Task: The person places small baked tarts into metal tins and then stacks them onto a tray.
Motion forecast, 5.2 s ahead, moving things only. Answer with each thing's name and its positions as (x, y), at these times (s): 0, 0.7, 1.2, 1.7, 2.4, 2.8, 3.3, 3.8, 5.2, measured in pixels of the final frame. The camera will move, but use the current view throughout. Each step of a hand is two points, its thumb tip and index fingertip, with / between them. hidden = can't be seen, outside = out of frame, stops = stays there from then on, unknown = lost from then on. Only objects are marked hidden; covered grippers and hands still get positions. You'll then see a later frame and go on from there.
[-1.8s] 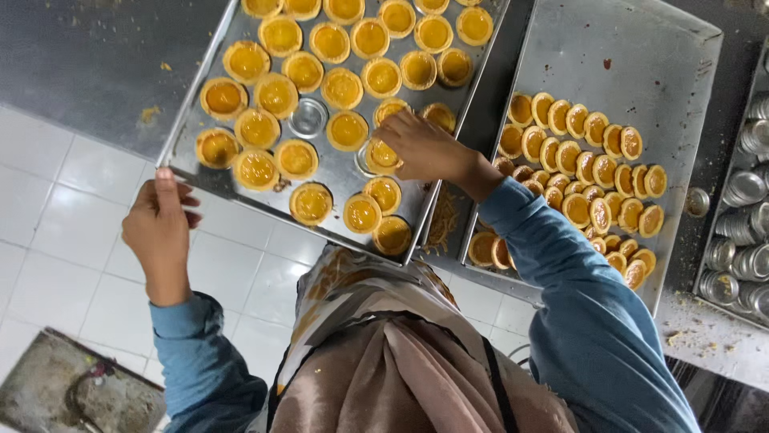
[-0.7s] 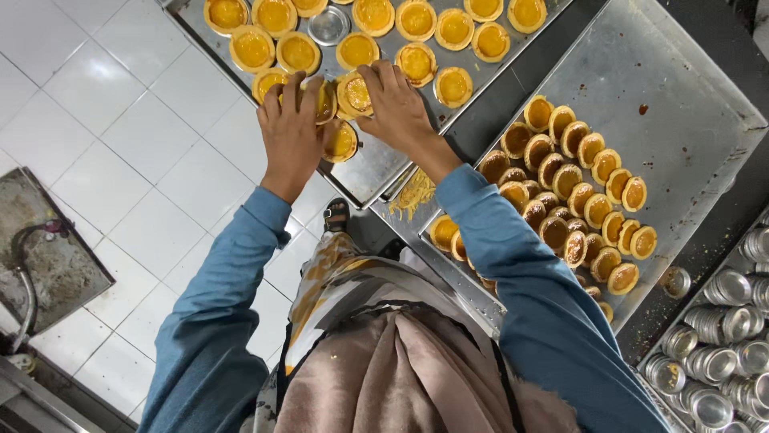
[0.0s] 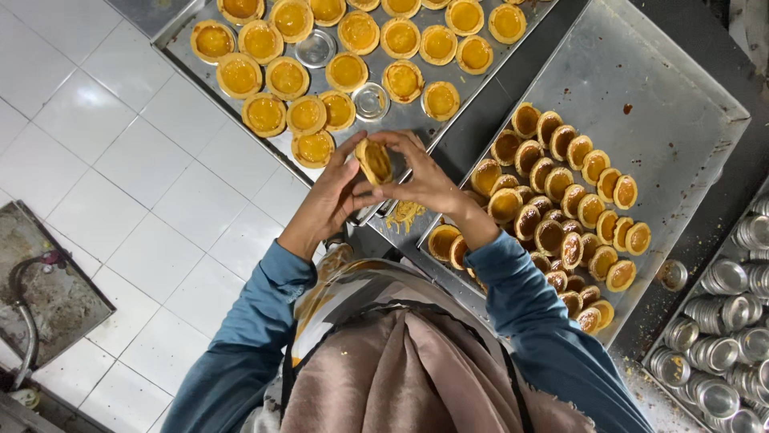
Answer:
small yellow baked tart: (441, 100) (441, 100) (441, 100) (441, 100) (441, 100) (441, 100) (441, 100) (441, 100) (397, 151)
left hand: (356, 165)/(359, 138) (368, 166)/(364, 139) (373, 166)/(364, 139) (369, 161)/(359, 136) (379, 174)/(367, 132) (375, 176)/(366, 143) (369, 163)/(368, 130) (367, 164)/(366, 132) (383, 150)/(390, 127)
right hand: (374, 202)/(374, 140) (360, 196)/(362, 139) (356, 196)/(357, 144) (358, 191)/(356, 145) (379, 158)/(372, 131) (377, 170)/(368, 134) (368, 180)/(372, 131) (369, 181)/(370, 137) (394, 182)/(397, 129)

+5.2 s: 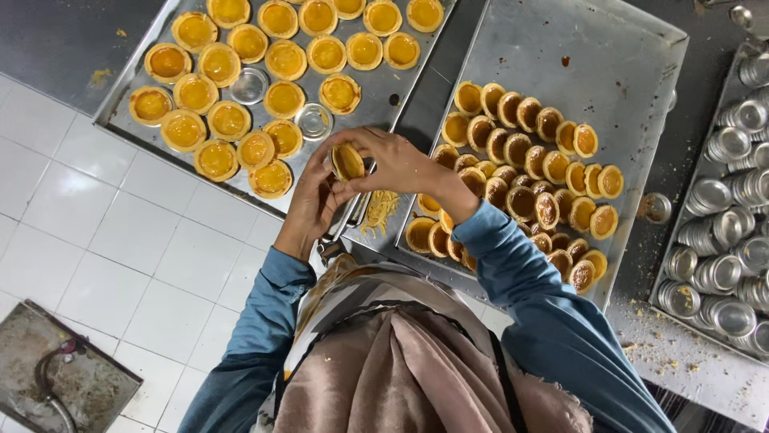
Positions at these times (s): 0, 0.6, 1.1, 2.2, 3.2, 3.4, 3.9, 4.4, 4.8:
small yellow baked tart: (348, 162) (541, 114) hidden hidden hidden hidden hidden hidden hidden
small browned baked tart: (340, 94) (340, 94) (340, 94) (344, 145) (637, 155) (629, 169) (615, 156) stops
stack of small metal tart tins: hidden (346, 168) (342, 184) (333, 173) (343, 181) (343, 186) (341, 195) (339, 231) (320, 237)
small yellow baked tart: (284, 138) (284, 138) (284, 138) (284, 138) (284, 138) (284, 138) (284, 138) (284, 138) (301, 144)
left hand: (331, 166)/(336, 143) (328, 167)/(338, 153) (312, 185)/(330, 166) (337, 156)/(328, 130) (329, 172)/(338, 158) (328, 176)/(339, 162) (333, 185)/(336, 175) (338, 221)/(345, 212) (318, 229)/(325, 216)
right hand: (348, 194)/(336, 143) (533, 134)/(552, 103) (493, 94)/(478, 87) (342, 180)/(336, 129) (620, 166)/(630, 139) (610, 183)/(622, 158) (601, 134)/(614, 94) (303, 142)/(284, 126) (318, 172)/(284, 138)

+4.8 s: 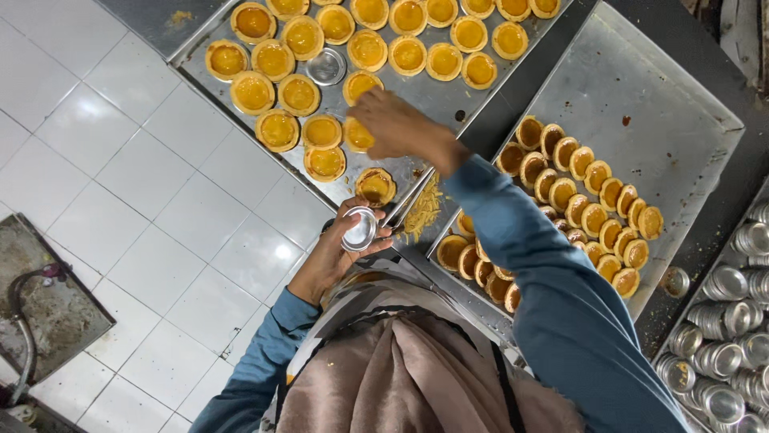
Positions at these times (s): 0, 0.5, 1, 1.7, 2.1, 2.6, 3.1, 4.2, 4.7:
small yellow baked tart: (322, 132) (322, 132) (322, 132) (322, 132) (322, 132) (322, 132) (322, 132) (358, 135) (581, 96)
stack of small metal tart tins: (357, 229) (371, 172) (378, 164) (376, 159) (374, 156) (384, 158) (385, 200) (349, 188) (362, 209)
small yellow baked tart: (359, 132) (389, 152) (397, 150) (400, 150) (401, 151) (441, 128) (562, 102) (552, 105) (552, 105)
left hand: (358, 220)/(365, 209) (376, 157)/(374, 149) (398, 166)/(383, 145) (392, 153)/(378, 138) (393, 155)/(379, 139) (378, 146)/(377, 128) (381, 191)/(386, 183) (340, 167)/(353, 161) (359, 191)/(359, 191)
right hand: (370, 164)/(346, 123) (398, 186)/(382, 138) (398, 182)/(386, 135) (397, 190)/(386, 130) (398, 187)/(388, 129) (427, 154)/(425, 104) (526, 101)/(560, 91) (367, 160)/(351, 120) (557, 107)/(586, 73)

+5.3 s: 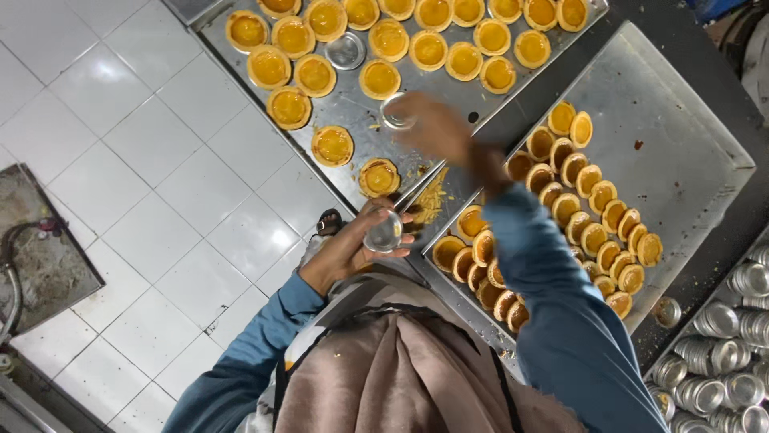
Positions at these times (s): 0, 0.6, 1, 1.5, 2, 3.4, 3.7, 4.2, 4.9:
stack of small metal tart tins: (382, 231) (335, 167) (343, 144) (357, 128) (385, 120) (375, 143) (378, 135) (358, 153) (346, 157)
small yellow baked tart: (332, 146) (347, 137) (358, 138) (372, 126) (403, 118) (601, 135) stops
small yellow baked tart: (497, 75) (497, 75) (497, 75) (497, 75) (497, 75) (455, 97) hidden hidden hidden
left hand: (386, 216)/(393, 212) (327, 149)/(336, 147) (354, 138)/(344, 123) (375, 132)/(370, 109) (396, 114)/(400, 94) (378, 127)/(387, 122) (384, 118)/(390, 116) (360, 135)/(366, 137) (349, 146)/(357, 145)
right hand: (389, 139)/(386, 107) (350, 175)/(340, 113) (355, 180)/(350, 113) (359, 163)/(360, 102) (381, 137)/(391, 89) (441, 114)/(452, 77) (505, 118)/(518, 87) (548, 10)/outside outside

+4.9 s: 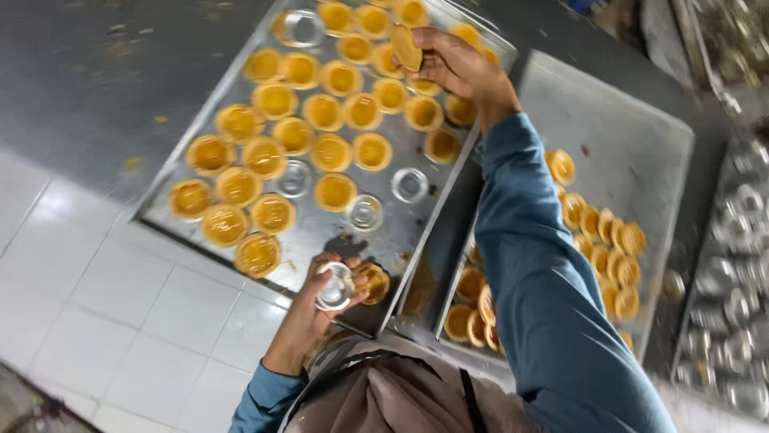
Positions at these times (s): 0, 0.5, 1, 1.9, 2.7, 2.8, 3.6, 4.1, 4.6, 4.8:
stack of small metal tart tins: (333, 286) (366, 280) (361, 287) (308, 279) (309, 295) (299, 293) (332, 267) (325, 256) (344, 260) (345, 275)
small yellow baked tart: (406, 48) (592, 173) (575, 175) (582, 178) (582, 178) (582, 178) (582, 178) (582, 178) (582, 178) hidden
small orange baked tart: (210, 155) (210, 155) (210, 155) (210, 155) (197, 154) (191, 161) (347, 245) (346, 244) (478, 182) (603, 182)
left hand: (333, 277)/(338, 266) (364, 272)/(368, 263) (359, 280)/(361, 265) (289, 269)/(313, 258) (298, 285)/(312, 270) (284, 285)/(295, 270) (351, 279)/(333, 239) (330, 246)/(317, 223) (324, 258)/(339, 236) (328, 267)/(340, 251)
right hand: (407, 35)/(388, 43) (586, 192)/(600, 149) (556, 169)/(552, 131) (302, 27)/(316, 39) (195, 189)/(169, 138) (201, 199)/(174, 143) (349, 288)/(330, 232) (363, 294)/(347, 241) (491, 214)/(483, 174) (605, 194)/(608, 169)

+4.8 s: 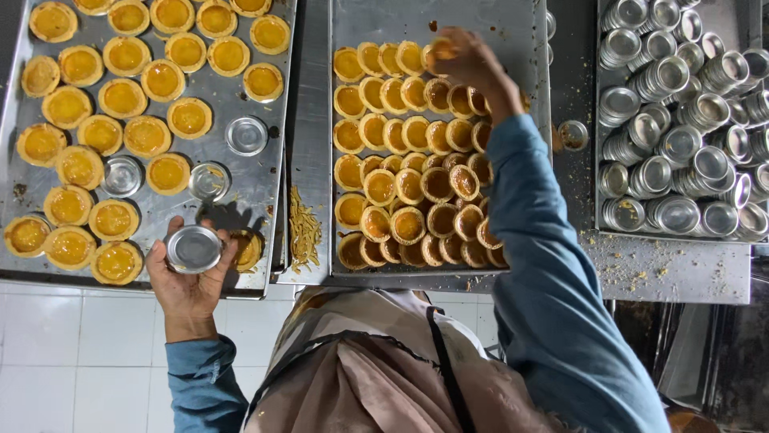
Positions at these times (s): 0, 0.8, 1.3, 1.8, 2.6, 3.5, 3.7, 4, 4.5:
stack of small metal tart tins: (193, 249) (218, 286) (195, 299) (199, 289) (187, 268) (201, 295) (219, 297) (208, 304) (159, 302)
small orange baked tart: (440, 55) (451, 66) (451, 66) (451, 66) (451, 66) hidden hidden hidden hidden
small browned baked tart: (26, 236) (26, 236) (5, 239) outside (189, 250) (439, 64) stops
left hand: (161, 248)/(181, 228) (209, 284)/(221, 261) (182, 296)/(198, 273) (181, 288)/(193, 268) (158, 257)/(183, 238) (180, 297)/(194, 276) (198, 300)/(206, 274) (188, 307)/(199, 284) (142, 303)/(148, 284)
right hand: (428, 66)/(427, 39) (66, 199)/(68, 199) (12, 270)/outside (10, 288)/outside (191, 292)/(143, 239) (176, 88)/(159, 80) (117, 254)/(66, 250) (143, 269)/(91, 275) (151, 281)/(103, 250)

